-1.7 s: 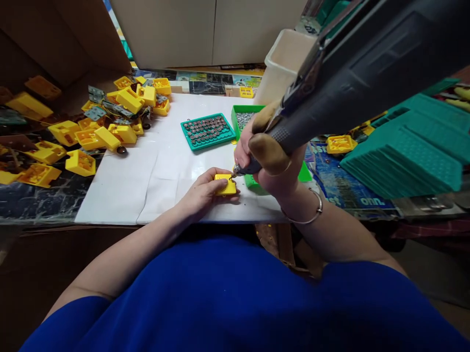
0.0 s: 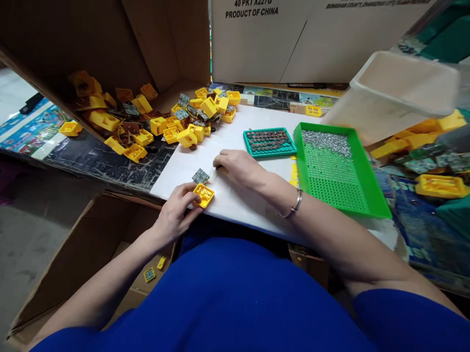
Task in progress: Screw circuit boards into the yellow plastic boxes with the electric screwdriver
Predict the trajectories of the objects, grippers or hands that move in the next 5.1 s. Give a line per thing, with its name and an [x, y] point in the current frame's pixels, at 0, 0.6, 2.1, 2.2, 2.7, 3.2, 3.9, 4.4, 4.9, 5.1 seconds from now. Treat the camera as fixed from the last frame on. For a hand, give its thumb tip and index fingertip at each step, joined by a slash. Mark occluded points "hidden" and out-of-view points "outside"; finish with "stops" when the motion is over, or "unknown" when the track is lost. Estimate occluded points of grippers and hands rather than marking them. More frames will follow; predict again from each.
yellow plastic box: [203, 196] [233, 195] [254, 189] [254, 191] [247, 179] [249, 180] [256, 187] [256, 189] [255, 187] [257, 191]
small circuit board: [201, 176] [201, 176] [263, 181] [263, 179] [250, 192] [243, 201] [256, 187] [252, 202] [251, 197] [249, 193]
left hand: [200, 205]/[200, 204] [231, 205]/[231, 183] [263, 197]/[255, 180] [262, 197]/[254, 181] [255, 183]/[246, 172] [258, 186]/[248, 173] [261, 192]/[260, 178] [260, 193]/[258, 180] [257, 193]/[260, 180] [253, 191]/[262, 182]
right hand: [219, 165]/[215, 168] [253, 197]/[253, 195] [270, 184]/[261, 176] [271, 183]/[263, 172] [262, 195]/[254, 186] [256, 210]/[248, 201] [266, 189]/[263, 188] [265, 207]/[254, 204] [263, 198]/[254, 193] [259, 192]/[252, 189]

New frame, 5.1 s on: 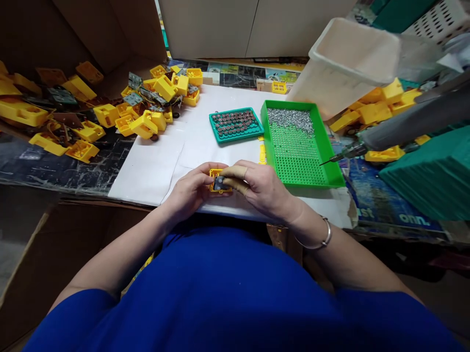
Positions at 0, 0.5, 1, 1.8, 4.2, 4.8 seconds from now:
grey electric screwdriver: [411, 122] [411, 122] [411, 122] [445, 41] outside outside
yellow plastic box: [220, 182] [219, 180] [221, 182] [252, 182] [221, 172] [218, 179]
small circuit board: [219, 183] [219, 180] [222, 181] [252, 182] hidden hidden
left hand: [217, 181]/[226, 171] [220, 183]/[226, 169] [219, 184]/[226, 173] [253, 183]/[256, 173] [228, 166]/[226, 168] [217, 181]/[220, 168]

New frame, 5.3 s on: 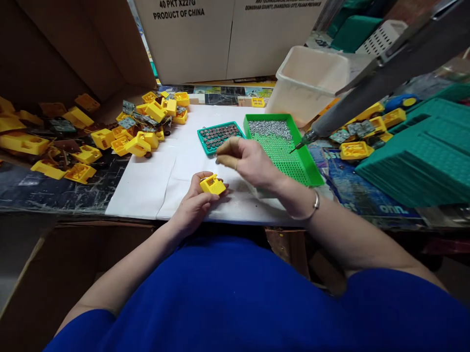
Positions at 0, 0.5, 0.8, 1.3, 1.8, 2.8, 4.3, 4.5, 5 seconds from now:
yellow plastic box: [213, 186] [214, 186] [215, 190] [212, 186] [211, 186] [218, 196] [199, 191] stops
green perforated screw tray: [282, 151] [282, 151] [282, 151] [282, 151] [282, 151] [287, 150] [274, 156] stops
left hand: [220, 198]/[211, 176] [225, 200]/[216, 176] [219, 183]/[219, 180] [218, 188]/[211, 177] [220, 194]/[213, 178] [224, 190]/[224, 189] [205, 185]/[205, 182] [206, 185]/[206, 182] [205, 184]/[207, 179]
right hand: [215, 158]/[216, 156] [215, 188]/[218, 184] [229, 149]/[229, 152] [223, 151]/[225, 152] [214, 184]/[217, 185] [250, 170]/[252, 149] [252, 177]/[252, 171] [246, 167]/[242, 165] [239, 163]/[239, 171]

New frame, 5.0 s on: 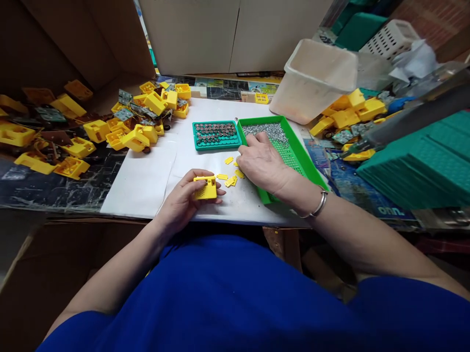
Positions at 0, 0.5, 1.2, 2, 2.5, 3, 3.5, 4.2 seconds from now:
grey electric screwdriver: [415, 115] [415, 115] [415, 115] [415, 115] [415, 115] [424, 58] [376, 83] [374, 81]
yellow plastic box: [205, 188] [208, 189] [204, 189] [226, 192] [227, 195] [237, 199] [244, 194] [244, 192]
small yellow battery cover: [229, 160] [225, 155] [229, 165] [236, 184] [235, 189] [245, 193] [256, 186] [253, 184]
left hand: [209, 182]/[211, 177] [214, 183]/[213, 178] [209, 183]/[209, 178] [229, 201]/[230, 187] [228, 203]/[233, 189] [252, 193]/[243, 190] [258, 187]/[250, 187] [254, 184]/[248, 183]
right hand: [242, 161]/[242, 169] [237, 162]/[231, 165] [227, 152]/[223, 155] [223, 193]/[221, 185] [221, 196]/[228, 188] [391, 98]/[420, 68] [299, 119]/[303, 123] [289, 122]/[284, 128]

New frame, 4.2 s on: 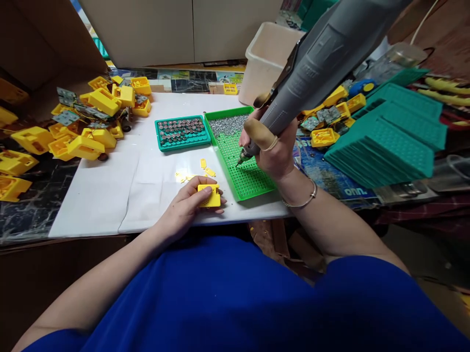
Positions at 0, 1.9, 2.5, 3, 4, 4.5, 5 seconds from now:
yellow plastic box: hidden hidden [126, 194] [142, 205] [153, 208] [157, 207] [170, 201]
small circuit board: hidden hidden [153, 196] [153, 196] [153, 196] [153, 196] [168, 182]
left hand: [217, 187]/[215, 185] [86, 180]/[69, 164] [134, 204]/[125, 205] [148, 218]/[146, 217] [161, 218]/[156, 212] [160, 216]/[155, 200] [183, 215]/[173, 191]
right hand: [241, 118]/[242, 124] [209, 153]/[192, 143] [181, 181]/[183, 182] [171, 148]/[167, 150] [182, 211]/[184, 206] [183, 200]/[184, 202] [180, 201]/[182, 201]

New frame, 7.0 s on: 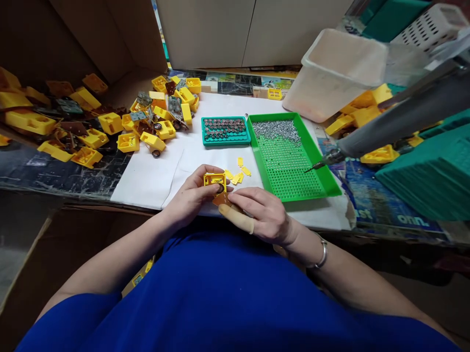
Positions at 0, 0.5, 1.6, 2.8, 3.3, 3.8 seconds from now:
grey electric screwdriver: [404, 117] [404, 117] [404, 117] [404, 117] [404, 117] [452, 73]
yellow plastic box: [215, 184] [215, 183] [219, 190] [220, 185] [221, 187] [229, 189]
small circuit board: [220, 199] [218, 202] [222, 190] [220, 185] [222, 188] [230, 189]
left hand: [224, 187]/[221, 174] [228, 181]/[222, 173] [221, 192]/[226, 180] [216, 190]/[227, 175] [221, 188]/[228, 178] [228, 190]/[236, 178]
right hand: [236, 211]/[223, 211] [231, 213]/[216, 215] [229, 189]/[219, 183] [224, 181]/[217, 181] [219, 182]/[222, 184] [418, 89]/[407, 79]

